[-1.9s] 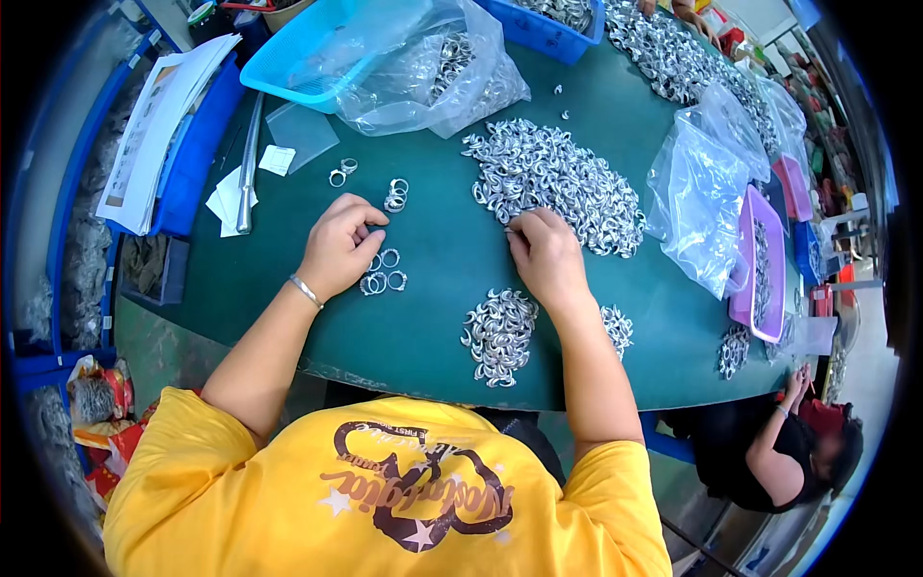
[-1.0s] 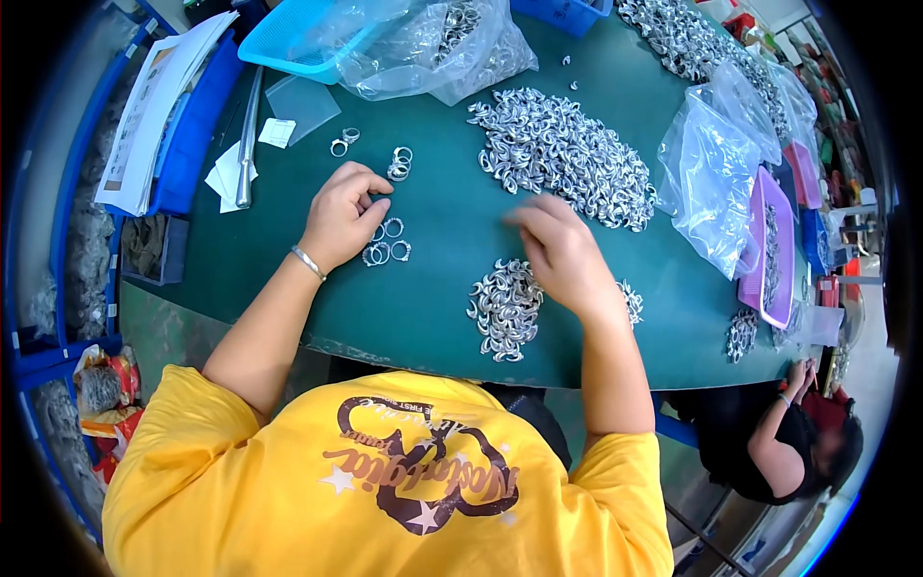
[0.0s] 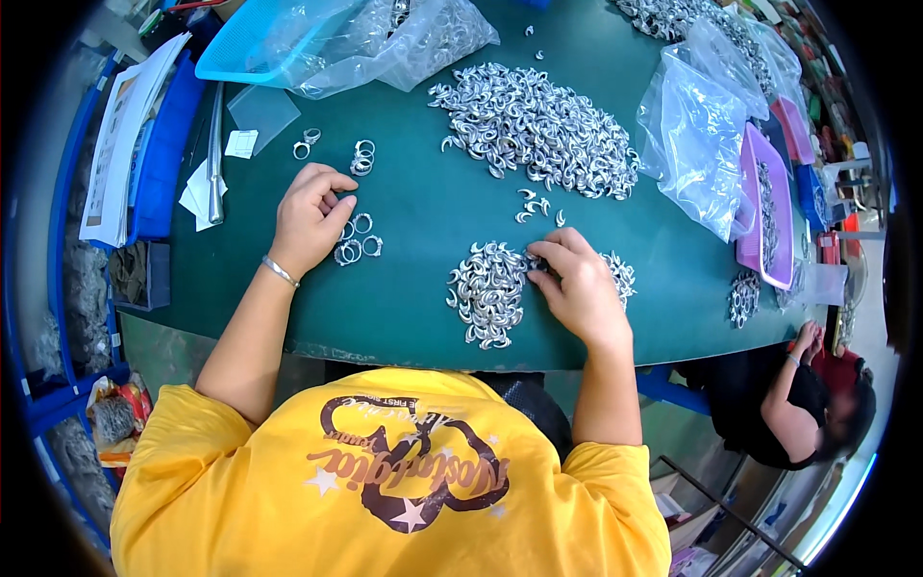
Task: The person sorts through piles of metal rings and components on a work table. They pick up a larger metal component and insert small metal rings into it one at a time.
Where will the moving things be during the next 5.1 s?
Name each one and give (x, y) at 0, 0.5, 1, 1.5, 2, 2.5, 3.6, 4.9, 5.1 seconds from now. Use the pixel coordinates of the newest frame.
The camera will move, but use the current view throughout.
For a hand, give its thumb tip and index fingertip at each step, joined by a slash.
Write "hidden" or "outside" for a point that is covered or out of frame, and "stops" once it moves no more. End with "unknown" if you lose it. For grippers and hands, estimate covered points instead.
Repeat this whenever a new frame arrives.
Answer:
small crescent-shaped metal piece: (526, 193) (526, 193) (526, 193) (526, 193) (526, 193) (526, 193) (526, 193) (526, 193) (537, 231)
right hand: (539, 268)/(536, 252) (528, 227)/(524, 216) (532, 233)/(533, 226) (540, 221)/(532, 214) (549, 237)/(538, 229) (559, 243)/(555, 241) (548, 214)/(541, 210) (547, 212)/(547, 205) (534, 225)/(535, 221)

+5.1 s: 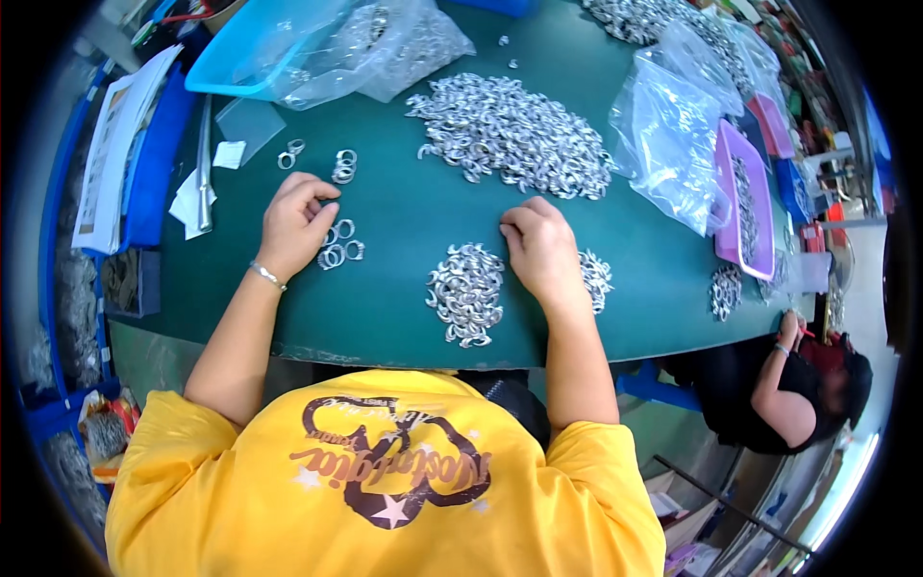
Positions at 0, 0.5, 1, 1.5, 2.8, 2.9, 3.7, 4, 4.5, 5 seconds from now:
large ornate silver metal ring: hidden hidden hidden hidden hidden hidden outside outside (520, 42) (500, 142)
right hand: (508, 226)/(509, 222) (536, 220)/(522, 200) (539, 213)/(517, 194) (517, 233)/(517, 227) (547, 239)/(549, 235) (550, 239)/(552, 234) (519, 251)/(522, 248) (528, 197)/(531, 192) (492, 42)/(523, 41) (470, 148)/(491, 128)

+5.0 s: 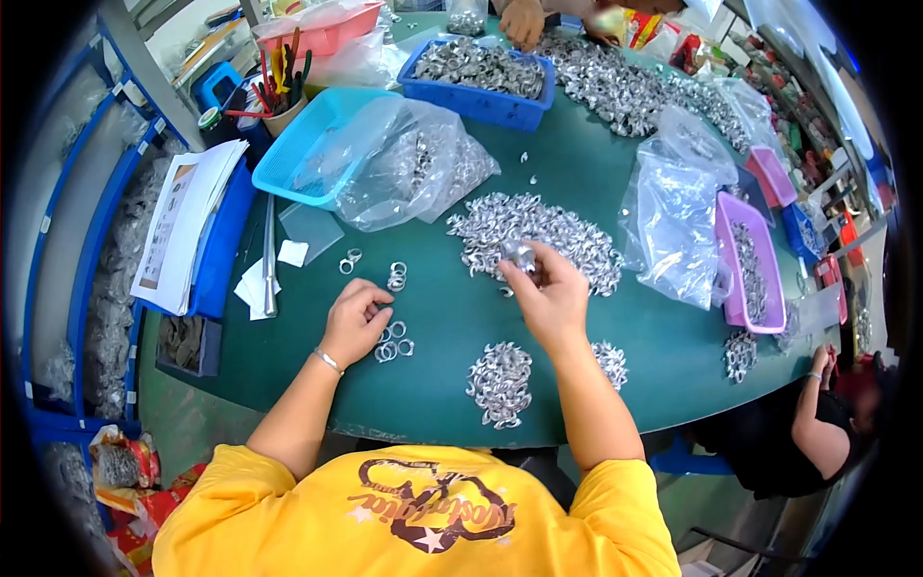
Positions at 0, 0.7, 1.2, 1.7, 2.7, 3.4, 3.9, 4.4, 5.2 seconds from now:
large ornate silver metal ring: (522, 258) (449, 359) (433, 366) (373, 367) (283, 372) (294, 368) (306, 369) stops
left hand: (387, 311)/(386, 303) (443, 347)/(448, 329) (426, 360)/(428, 345) (396, 372)/(401, 347) (320, 372)/(305, 362) (328, 368)/(312, 358) stops
right hand: (499, 263)/(515, 244) (463, 357)/(455, 328) (446, 375)/(454, 347) (414, 378)/(404, 366) (266, 234)/(267, 233) (258, 228)/(253, 226) (358, 340)/(349, 335) (358, 337)/(349, 334) (348, 357)/(341, 354)

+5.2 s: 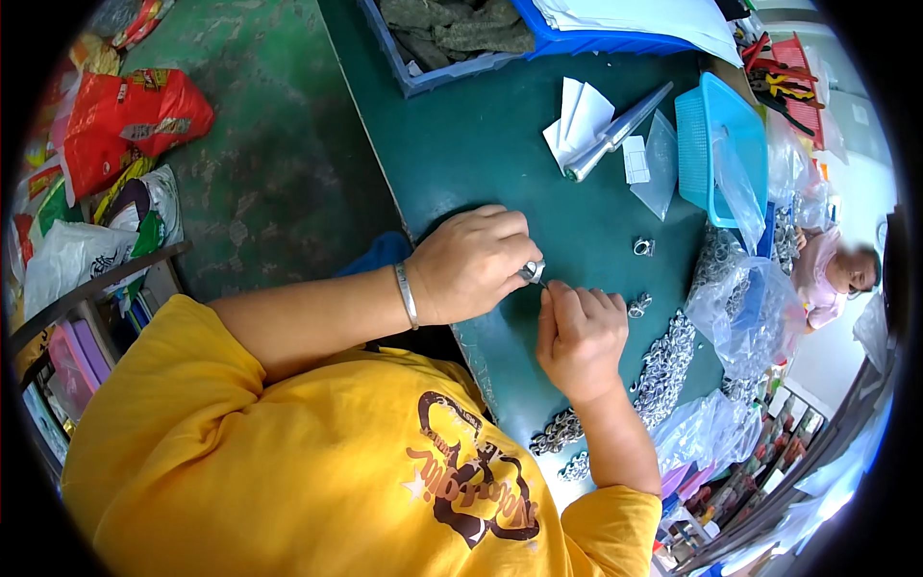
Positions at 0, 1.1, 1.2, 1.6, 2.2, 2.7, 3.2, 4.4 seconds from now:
thin metal hand tool: (544, 286) (545, 277) (547, 273) (551, 269) (546, 274) (550, 268) (547, 275) (554, 268)
right hand: (549, 295)/(554, 290) (545, 286)/(548, 278) (550, 282)/(551, 273) (557, 273)/(565, 278) (558, 282)/(569, 289) (557, 271)/(569, 275) (546, 275)/(555, 281) (557, 270)/(576, 282)

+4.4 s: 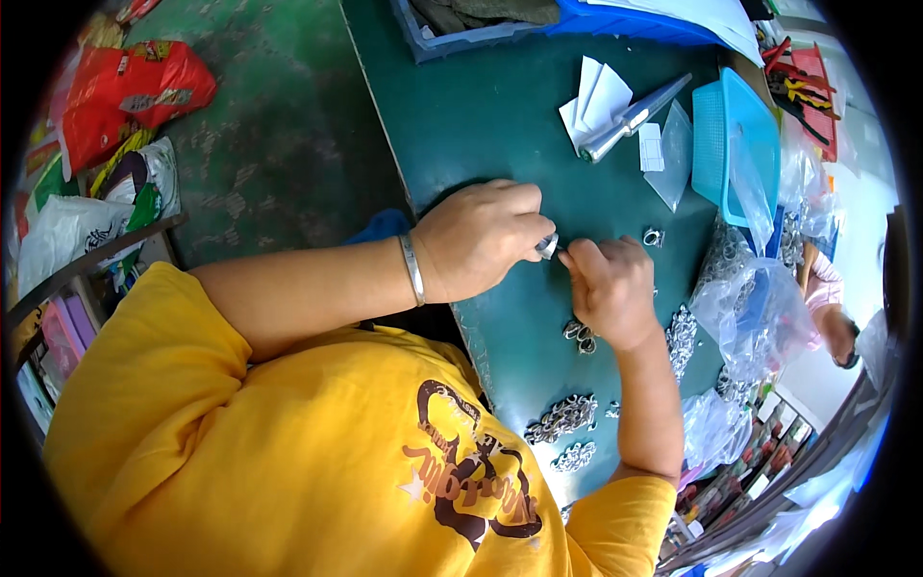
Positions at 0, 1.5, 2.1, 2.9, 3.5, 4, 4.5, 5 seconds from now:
right hand: (564, 254)/(584, 268) (579, 272)/(575, 263) (569, 261)/(578, 261) (563, 266)/(572, 264) (559, 266)/(565, 265) (565, 267)/(571, 269) stops

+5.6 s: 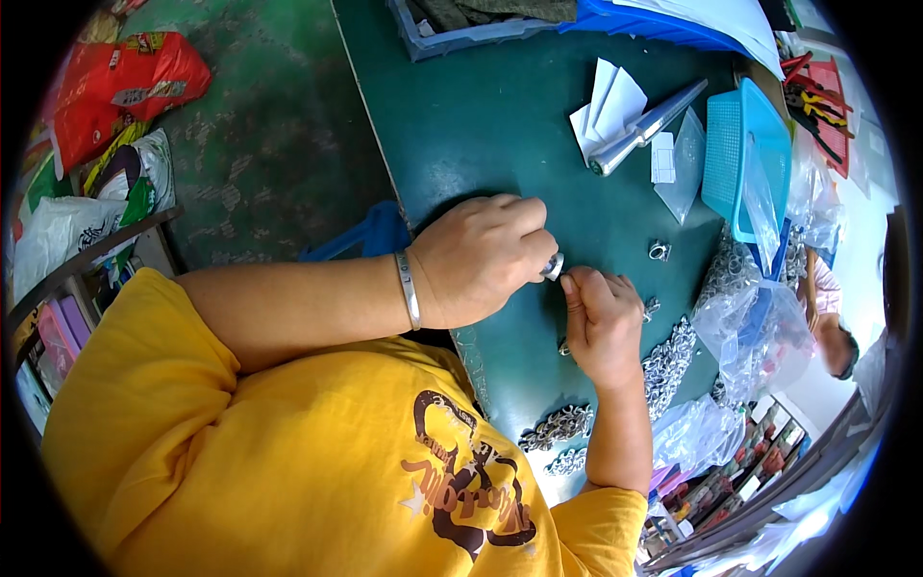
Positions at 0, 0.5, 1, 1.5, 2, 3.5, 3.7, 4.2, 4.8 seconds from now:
large ornate silver metal ring: (554, 265) (554, 265) (547, 263) (526, 271) (514, 292) (510, 297) (510, 296) stops
thin metal hand tool: hidden hidden hidden (582, 319) (540, 351) (530, 341) (529, 340) (523, 335) (549, 321)
left hand: (531, 270)/(544, 249) (534, 271)/(545, 251) (529, 267)/(540, 248) (528, 289)/(539, 246) (502, 306)/(521, 284) (499, 314)/(512, 287) (495, 309)/(511, 287) (498, 304)/(514, 289) (505, 310)/(514, 283)
right hand: (562, 279)/(571, 284) (571, 281)/(574, 282) (571, 286)/(575, 287) (578, 346)/(582, 331) (544, 357)/(554, 357) (528, 341)/(546, 362) (525, 343)/(542, 362) (515, 347)/(527, 357) (550, 311)/(552, 327)

